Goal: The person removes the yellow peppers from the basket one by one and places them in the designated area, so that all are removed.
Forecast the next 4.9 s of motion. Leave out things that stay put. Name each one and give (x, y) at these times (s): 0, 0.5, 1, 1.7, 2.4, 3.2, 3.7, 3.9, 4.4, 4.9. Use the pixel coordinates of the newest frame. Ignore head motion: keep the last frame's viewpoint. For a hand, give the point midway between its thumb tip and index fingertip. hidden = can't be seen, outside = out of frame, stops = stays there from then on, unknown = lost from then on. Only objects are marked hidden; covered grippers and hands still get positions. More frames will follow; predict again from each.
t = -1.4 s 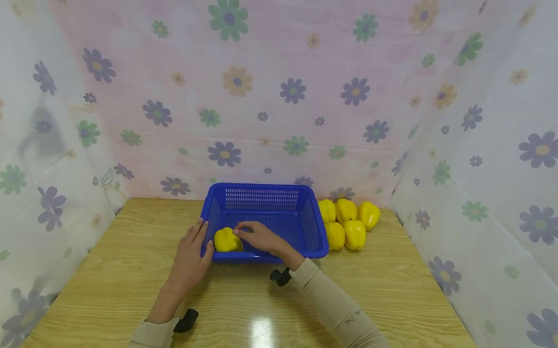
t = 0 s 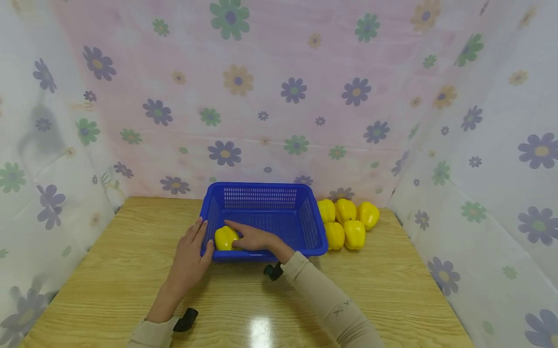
yellow bell pepper: (227, 239) (231, 237) (246, 238) (254, 240) (257, 239) (258, 238) (258, 237) (259, 234) (259, 232) (262, 229)
right hand: (232, 234) (234, 236) (253, 226) (259, 236) (256, 233) (261, 234) (260, 231) (261, 227) (261, 226) (265, 221)

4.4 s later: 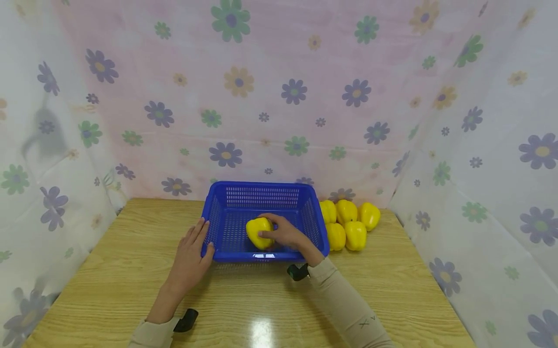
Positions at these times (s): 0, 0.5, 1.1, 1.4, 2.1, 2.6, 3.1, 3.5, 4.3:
yellow bell pepper: (260, 233) (262, 229) (268, 230) (281, 235) (321, 254) (347, 262) (368, 259) (382, 250) (382, 239)
right hand: (262, 226) (266, 222) (275, 226) (288, 231) (332, 250) (359, 255) (381, 253) (393, 246) (391, 234)

